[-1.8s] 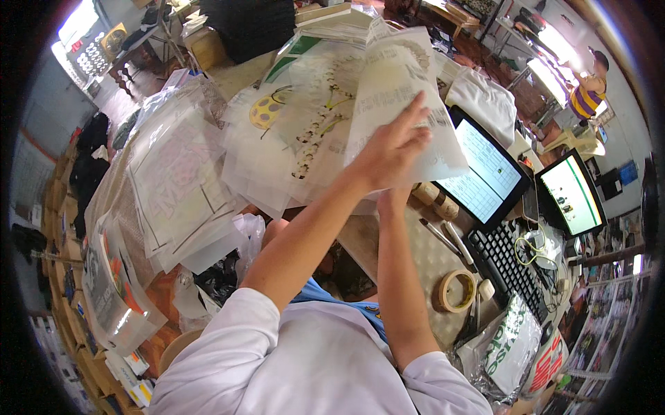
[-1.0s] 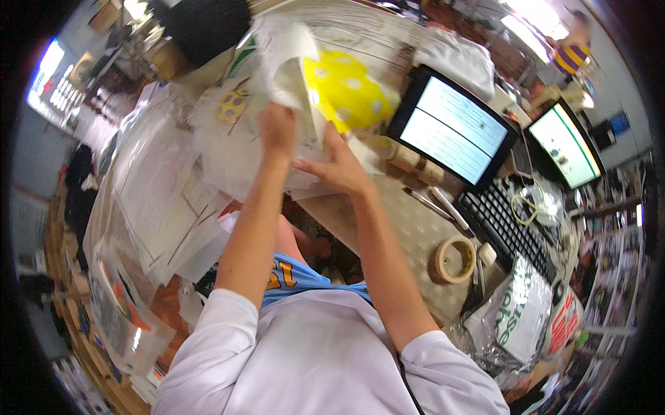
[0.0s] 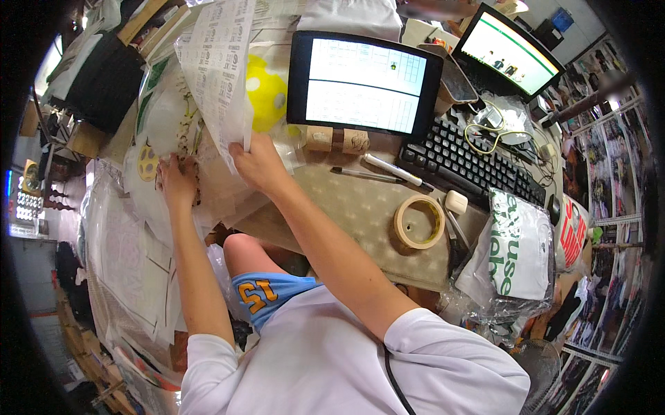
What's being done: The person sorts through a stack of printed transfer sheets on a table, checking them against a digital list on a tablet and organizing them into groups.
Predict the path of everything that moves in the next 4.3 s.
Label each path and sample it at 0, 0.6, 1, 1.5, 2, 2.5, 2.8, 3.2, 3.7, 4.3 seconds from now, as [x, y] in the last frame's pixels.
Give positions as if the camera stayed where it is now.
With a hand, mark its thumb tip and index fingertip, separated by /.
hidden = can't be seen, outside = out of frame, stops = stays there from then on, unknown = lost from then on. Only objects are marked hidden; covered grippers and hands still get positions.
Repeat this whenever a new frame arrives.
bunch of translucent transfer sheets: [220, 73] [244, 67] [250, 63] [248, 69] [259, 63] [257, 58] [258, 56] [246, 48] [246, 68] [213, 93]
transfer sheet with white flower garland: [185, 124] [178, 102] [184, 101] [180, 109] [208, 91] hidden hidden hidden hidden hidden
left hand: [191, 159]/[171, 153] [194, 143]/[170, 121] [194, 144]/[175, 114] [190, 155]/[175, 129] [237, 138]/[233, 105] [226, 145]/[219, 119] [185, 172]/[169, 168] [231, 133]/[219, 111] [168, 176]/[146, 183] [175, 180]/[153, 176]
right hand: [232, 144]/[230, 137] [251, 128]/[249, 122] [259, 126]/[257, 119] [256, 127]/[254, 117] [237, 131]/[245, 118] [253, 126]/[264, 109] [265, 122]/[278, 104] [268, 121]/[278, 102] [270, 122]/[278, 105] [251, 147]/[256, 127]

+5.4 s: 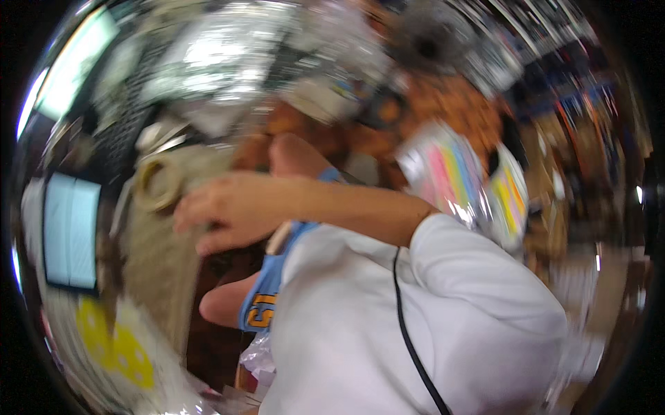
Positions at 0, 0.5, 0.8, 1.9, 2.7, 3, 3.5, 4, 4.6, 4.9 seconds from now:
bunch of translucent transfer sheets: hidden hidden hidden [87, 317] [180, 395] [184, 402] outside [142, 406] [119, 393] [109, 386]
transfer sheet with large yellow balls: [114, 342] [114, 342] [114, 342] hidden [95, 343] [114, 354] [104, 370] hidden [102, 373] [103, 386]
left hand: [131, 332]/[121, 340] [116, 316]/[109, 319] [117, 344]/[114, 347] [156, 386]/[163, 404] [184, 409]/[180, 405] outside [135, 361]/[127, 379] [120, 405]/[114, 409] [119, 362]/[130, 372] [116, 388]/[117, 393]
right hand: [211, 249]/[187, 226] [360, 171]/[358, 164] [370, 168]/[370, 162] [67, 292]/[57, 277] [146, 360]/[120, 351] [173, 363]/[151, 371] [135, 353]/[119, 345] [124, 309]/[117, 310] [128, 303]/[119, 305] [126, 305]/[110, 301]

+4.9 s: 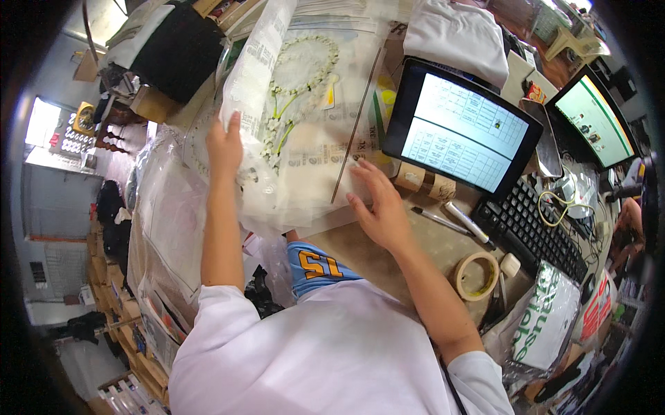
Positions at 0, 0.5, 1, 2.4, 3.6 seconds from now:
bunch of translucent transfer sheets: [249, 104] [250, 115] [251, 127] [274, 113] [235, 127]
transfer sheet with large yellow balls: [250, 92] [216, 97] [216, 97] [216, 97] hidden
left hand: [247, 111]/[239, 100] [294, 103]/[285, 93] [244, 86]/[251, 90] [274, 101]/[277, 105] [213, 110]/[214, 112]
right hand: [351, 194]/[357, 167] [330, 168]/[347, 142] [264, 135]/[256, 111] [301, 133]/[300, 122] [303, 126]/[305, 104]

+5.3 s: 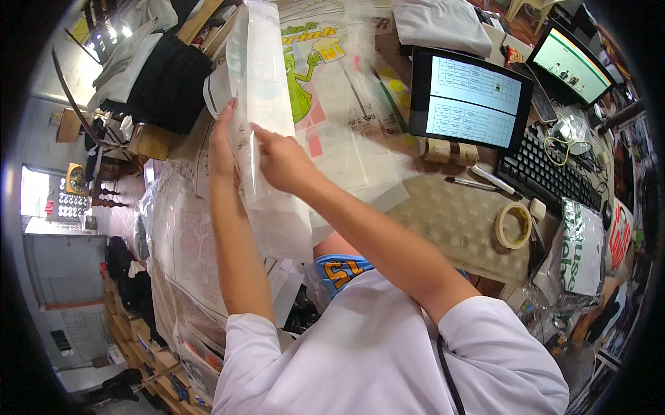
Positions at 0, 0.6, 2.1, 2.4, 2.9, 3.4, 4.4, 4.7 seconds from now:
bunch of translucent transfer sheets: [265, 130] [278, 123] [262, 118] [259, 125] [265, 128] stops
left hand: [244, 119]/[239, 101] [261, 124]/[248, 93] [227, 111]/[238, 113] [226, 120]/[230, 125] [244, 120]/[246, 128] [247, 118]/[239, 120] [244, 124]/[239, 123] [243, 125]/[239, 125]
right hand: [268, 152]/[254, 126] [332, 131]/[339, 110] [250, 144]/[239, 130] [309, 120]/[329, 100] [301, 124]/[304, 96] [305, 133]/[308, 119] [312, 124]/[330, 106] [345, 132]/[354, 105]

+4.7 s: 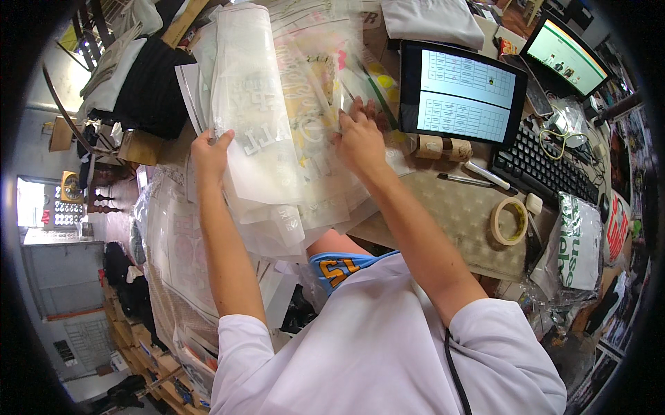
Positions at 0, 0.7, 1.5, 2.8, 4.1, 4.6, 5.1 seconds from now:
bunch of translucent transfer sheets: [253, 130] [245, 130] [248, 134] [247, 142] [258, 133] [258, 127] [254, 134]
transfer sheet with pink flower: hidden [304, 68] [252, 86] hidden hidden hidden hidden
transfer sheet with multicolored figure: hidden hidden hidden [328, 86] [312, 92] [263, 95] [253, 98]
left hand: [230, 132]/[226, 132] [222, 137]/[216, 136] [223, 141]/[220, 139] [227, 139]/[224, 140] [226, 135]/[228, 139] [229, 116]/[236, 121] [228, 139]/[227, 138]
right hand: [334, 134]/[342, 106] [310, 114]/[331, 92] [317, 110]/[348, 80] [263, 120]/[268, 93] [332, 114]/[355, 90] [253, 165]/[241, 139] [335, 131]/[343, 109]

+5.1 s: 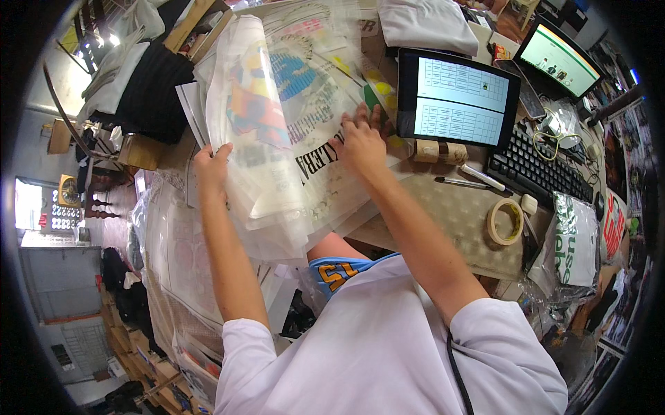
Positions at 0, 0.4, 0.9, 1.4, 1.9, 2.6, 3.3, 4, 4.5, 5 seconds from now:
transfer sheet with blue ball and lettering: [306, 93] [279, 100] [294, 88] [282, 72] hidden hidden hidden hidden hidden hidden
left hand: [229, 145]/[229, 144] [248, 134]/[242, 132] [254, 144]/[242, 136] [244, 150]/[234, 141] [237, 118]/[238, 130] [235, 141]/[235, 141] [236, 138]/[238, 138] [231, 142]/[232, 141] [234, 143]/[234, 143] [236, 140]/[237, 139]
right hand: [335, 137]/[342, 115] [258, 172]/[249, 148] [337, 138]/[344, 107] [315, 134]/[330, 98] [262, 150]/[254, 121] [301, 128]/[294, 104] [331, 123]/[336, 97] [334, 121]/[352, 103] [279, 136]/[274, 115] [344, 137]/[355, 114]

